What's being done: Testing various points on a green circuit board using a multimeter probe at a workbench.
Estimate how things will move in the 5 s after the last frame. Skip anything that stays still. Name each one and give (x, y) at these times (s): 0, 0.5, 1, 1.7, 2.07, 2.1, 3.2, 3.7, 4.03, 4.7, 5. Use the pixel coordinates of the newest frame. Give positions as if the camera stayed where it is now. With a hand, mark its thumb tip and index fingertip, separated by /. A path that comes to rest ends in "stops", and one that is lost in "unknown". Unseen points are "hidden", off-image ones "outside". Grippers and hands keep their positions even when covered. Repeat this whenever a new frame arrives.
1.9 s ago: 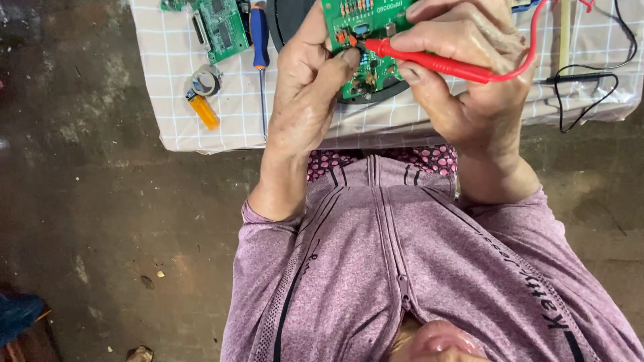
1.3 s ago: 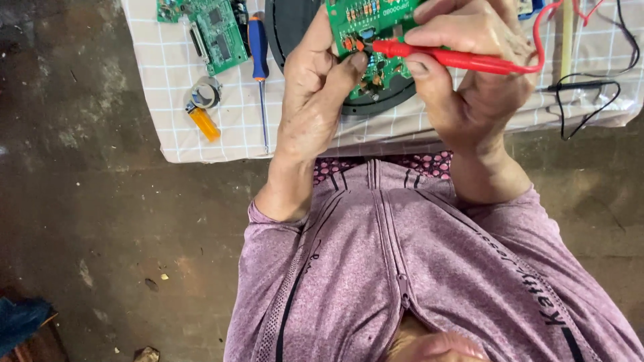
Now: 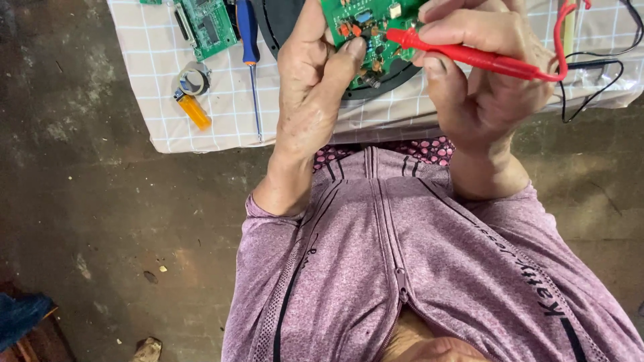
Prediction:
green circuit board with orange capacitors: (374, 26) (380, 30) (379, 30) (378, 45) (382, 44) (382, 42) (360, 21) (362, 29) (368, 30) (370, 32) (373, 34)
red multimeter probe: (462, 53) (454, 57) (450, 58) (450, 59) (450, 58) (452, 57) (451, 38) (437, 69) (432, 71) (434, 75) (436, 75)
left hand: (362, 40)/outside (366, 43)/outside (364, 41)/outside (359, 46)/(362, 28) (361, 44)/(369, 13) (361, 43)/(369, 11) (339, 33)/outside (338, 44)/outside (343, 44)/outside (352, 46)/outside (349, 48)/outside
right hand: (439, 48)/(432, 33) (425, 45)/(423, 38) (434, 44)/(413, 39) (411, 45)/(411, 41) (419, 45)/(405, 41) (417, 44)/(405, 41) (411, 33)/(413, 23) (406, 58)/(408, 41) (404, 61)/(398, 45) (406, 64)/(402, 49) (408, 65)/(406, 49)

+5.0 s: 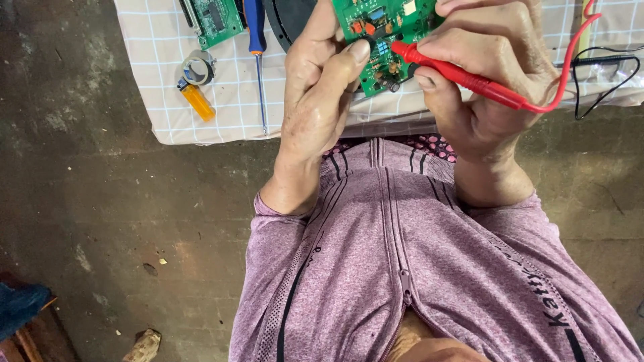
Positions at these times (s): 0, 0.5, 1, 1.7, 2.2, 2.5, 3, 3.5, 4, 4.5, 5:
left hand: (365, 44)/outside (367, 50)/outside (372, 49)/outside (376, 53)/(383, 5) (370, 46)/(378, 3) (372, 44)/outside (376, 45)/outside (376, 45)/(382, 4) stops
right hand: (430, 63)/(426, 46) (434, 60)/(438, 48) (430, 58)/(432, 47) (417, 58)/(431, 41) (418, 59)/(419, 51) (439, 52)/(426, 53) (434, 59)/(426, 53) (436, 57)/(425, 55) (429, 60)/(425, 50) (422, 53)/(431, 46) (424, 65)/(431, 52)

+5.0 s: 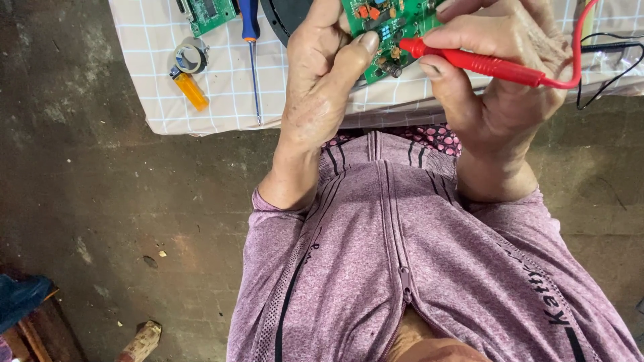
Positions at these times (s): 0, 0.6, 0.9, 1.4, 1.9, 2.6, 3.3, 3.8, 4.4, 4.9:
green circuit board with orange capacitors: (393, 19) (399, 25) (399, 23) (400, 24) (402, 25) (398, 24) (399, 27) (402, 28) (404, 32) (392, 37)
red multimeter probe: (471, 61) (472, 61) (465, 67) (462, 67) (462, 62) (457, 65) (467, 65) (484, 58) (499, 60) (486, 77)
left hand: (374, 35)/outside (363, 38)/outside (365, 35)/outside (369, 36)/outside (373, 39)/outside (375, 34)/(392, 6) (373, 37)/(384, 30) (380, 39)/(393, 7) (381, 34)/outside (356, 27)/(331, 58)
right hand: (423, 49)/(430, 36) (423, 46)/(431, 36) (420, 53)/(425, 41) (420, 54)/(421, 40) (416, 48)/(426, 40) (427, 57)/(412, 47) (427, 57)/(419, 46) (448, 47)/(439, 39) (465, 45)/(457, 39) (447, 63)/(440, 54)

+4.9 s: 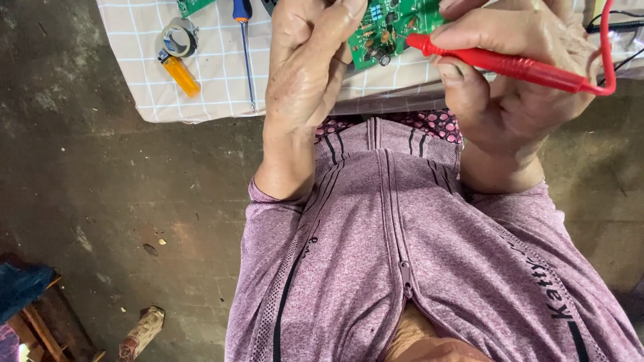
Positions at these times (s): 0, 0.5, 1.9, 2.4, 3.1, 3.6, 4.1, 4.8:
red multimeter probe: (494, 62) (486, 74) (468, 75) (477, 78) (461, 72) (458, 68) (451, 80) (456, 85)
left hand: (353, 6)/(326, 41) (350, 3)/(314, 44) (345, 5)/outside (362, 15)/(324, 10) (368, 14)/outside (366, 16)/outside (366, 15)/outside (370, 19)/outside
right hand: (452, 47)/(445, 37) (453, 58)/(438, 46) (429, 48)/(421, 50) (434, 69)/(425, 53) (422, 61)/(420, 48) (421, 53)/(420, 46) (424, 72)/(411, 61) (427, 72)/(415, 61)

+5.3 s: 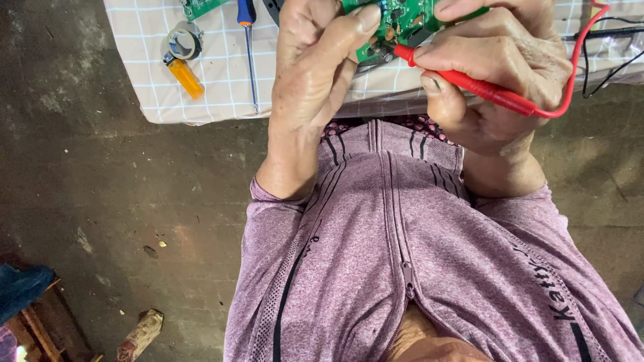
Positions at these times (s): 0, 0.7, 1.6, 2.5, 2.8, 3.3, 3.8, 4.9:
red multimeter probe: (464, 80) (453, 88) (440, 91) (445, 85) (446, 86) (458, 79) (467, 69) (472, 71)
left hand: (376, 13)/(334, 18) (367, 18)/outside (366, 18)/outside (368, 21)/outside (368, 20)/outside (371, 16)/outside (374, 9)/(359, 6) (362, 8)/outside
right hand: (437, 61)/(425, 58) (426, 83)/(417, 66) (421, 96)/(404, 69) (425, 87)/(409, 67) (427, 91)/(412, 68) (432, 70)/(416, 60) (440, 54)/(426, 49) (447, 53)/(430, 50)

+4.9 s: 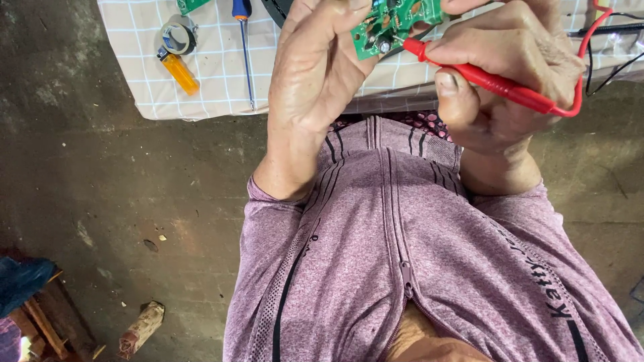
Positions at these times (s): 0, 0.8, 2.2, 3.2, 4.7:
red multimeter probe: (478, 76) (473, 86) (466, 81) (456, 90) (469, 80)
left hand: (364, 7)/outside (362, 13)/(346, 4) (363, 14)/outside (361, 20)/outside (360, 24)/outside
right hand: (453, 58)/(434, 53) (446, 71)/(431, 61) (444, 63)/(425, 62) (433, 90)/(417, 69) (440, 65)/(426, 60)

